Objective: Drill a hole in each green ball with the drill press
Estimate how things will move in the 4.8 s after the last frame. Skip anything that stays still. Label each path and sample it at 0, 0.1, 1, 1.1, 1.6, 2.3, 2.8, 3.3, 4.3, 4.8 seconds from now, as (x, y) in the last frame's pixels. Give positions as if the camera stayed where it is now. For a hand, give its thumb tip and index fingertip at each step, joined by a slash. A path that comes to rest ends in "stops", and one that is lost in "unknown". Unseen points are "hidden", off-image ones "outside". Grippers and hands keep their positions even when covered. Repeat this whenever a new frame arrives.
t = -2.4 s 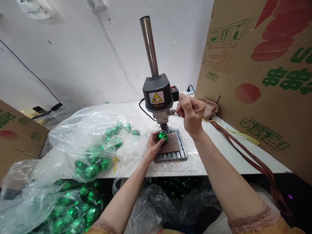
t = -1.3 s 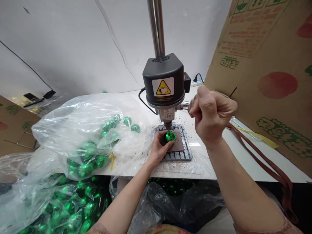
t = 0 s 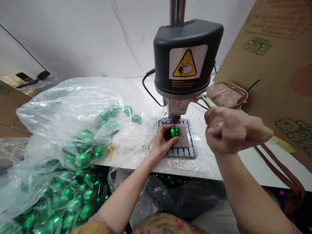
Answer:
drill press feed lever: (206, 105) (206, 106) (209, 95) (209, 94) (210, 96) (215, 97) (222, 97) (222, 97) (222, 95) (216, 99)
shiny green faceted ball: (175, 132) (175, 132) (169, 180) hidden hidden hidden hidden hidden hidden hidden
shiny green faceted ball: (137, 120) (137, 120) (137, 120) (137, 120) (134, 121) (167, 154) (168, 134) (174, 129) (177, 133) (177, 133)
left hand: (179, 137)/(173, 126) (179, 137)/(173, 127) (170, 185)/(172, 180) (144, 154)/(147, 152) (141, 121)/(138, 118) (167, 151)/(163, 139) (168, 131)/(160, 126) (175, 129)/(170, 121) (179, 138)/(172, 126) (179, 138)/(172, 127)
right hand: (221, 117)/(213, 137) (220, 117)/(212, 137) (258, 32)/(227, 83) (255, 35)/(226, 82) (257, 37)/(227, 85) (259, 38)/(227, 89) (271, 33)/(226, 91) (273, 33)/(228, 91) (270, 29)/(228, 95) (247, 77)/(220, 115)

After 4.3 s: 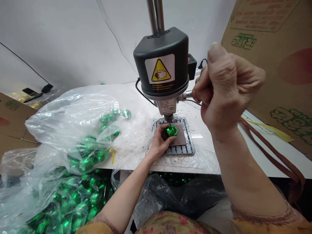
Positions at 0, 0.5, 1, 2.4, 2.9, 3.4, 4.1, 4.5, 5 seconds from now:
shiny green faceted ball: (171, 131) (171, 132) (170, 132) (178, 168) hidden hidden hidden hidden hidden
shiny green faceted ball: hidden hidden hidden hidden hidden hidden (162, 143) (166, 126) (170, 127)
left hand: (176, 136)/(169, 126) (176, 136)/(169, 126) (176, 137)/(169, 126) (187, 176)/(185, 166) unknown
right hand: (213, 41)/(199, 94) (209, 78)/(196, 112) (204, 96)/(194, 118) (210, 50)/(196, 90) (212, 53)/(195, 90) (211, 55)/(195, 94) (209, 60)/(198, 100) (210, 60)/(199, 100) (212, 60)/(200, 101)

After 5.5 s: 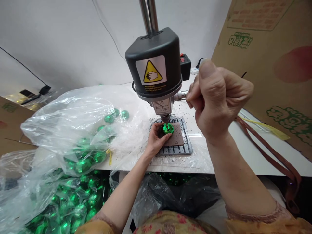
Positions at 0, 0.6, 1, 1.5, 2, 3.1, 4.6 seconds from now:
drill press feed lever: (186, 96) (186, 96) (183, 96) (182, 98) (183, 101) (175, 96) (184, 106)
shiny green faceted ball: (168, 129) (169, 131) (169, 131) (169, 131) (169, 131) (165, 135) (179, 184)
left hand: (171, 133)/(164, 124) (172, 135)/(166, 128) (172, 134)/(166, 126) (171, 135)/(165, 128) (172, 135)/(166, 127) (170, 138)/(162, 132) (170, 172)/(178, 177)
right hand: (200, 64)/(191, 102) (199, 62)/(191, 103) (197, 75)/(190, 110) (196, 90)/(188, 115) (192, 105)/(191, 125) unknown

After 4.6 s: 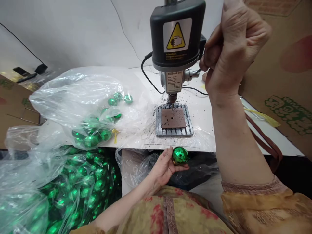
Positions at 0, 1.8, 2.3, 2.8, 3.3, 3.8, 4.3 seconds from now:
shiny green faceted ball: (180, 156) hidden (184, 165) (184, 162) (183, 160) (181, 159) (176, 158)
right hand: outside/(209, 49) (229, 3)/(202, 48) (239, 5)/(208, 45) (236, 3)/(212, 48) (238, 0)/(212, 46) (240, 6)/(209, 49) (235, 1)/(207, 53)

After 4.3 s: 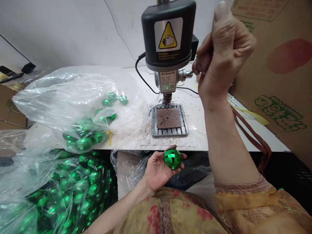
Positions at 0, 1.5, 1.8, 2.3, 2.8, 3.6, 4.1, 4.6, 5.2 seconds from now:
drill press feed lever: (193, 72) (188, 69) (188, 69) (190, 70) (193, 67) (196, 61) (195, 61) (191, 64) (188, 67)
shiny green faceted ball: (112, 118) (120, 122) (135, 130) (153, 129) (159, 118) (166, 115) stops
left hand: (166, 152)/(177, 147) (128, 123)/(122, 124) (130, 122)/(137, 126) (148, 124)/(156, 124) (162, 120)/(157, 113) (169, 118)/(164, 109) (172, 118)/(167, 108) stops
right hand: (224, 3)/(199, 55) (216, 24)/(198, 58) (216, 23)/(199, 62) (222, 17)/(199, 61) outside/(196, 55) outside/(198, 47) outside/(200, 47) (212, 17)/(199, 63) (209, 52)/(194, 81)

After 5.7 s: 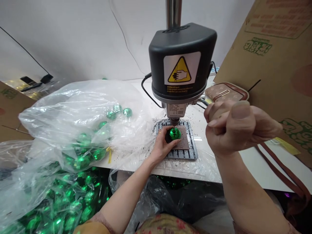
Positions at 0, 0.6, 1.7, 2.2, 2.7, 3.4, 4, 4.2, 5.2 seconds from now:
drill press feed lever: (205, 104) hidden (204, 98) (204, 99) (204, 96) (207, 102) (215, 100) (217, 98) (213, 101)
shiny green faceted ball: (128, 113) (128, 113) (128, 113) (128, 113) (125, 120) (152, 163) (169, 132) (170, 131) (175, 134)
left hand: (180, 139)/(173, 128) (180, 139)/(173, 128) (174, 210)/(173, 185) (125, 118)/(124, 116) (129, 121)/(126, 116) (156, 170)/(146, 153) (173, 134)/(165, 127) (173, 134)/(166, 127) (180, 139)/(172, 128)

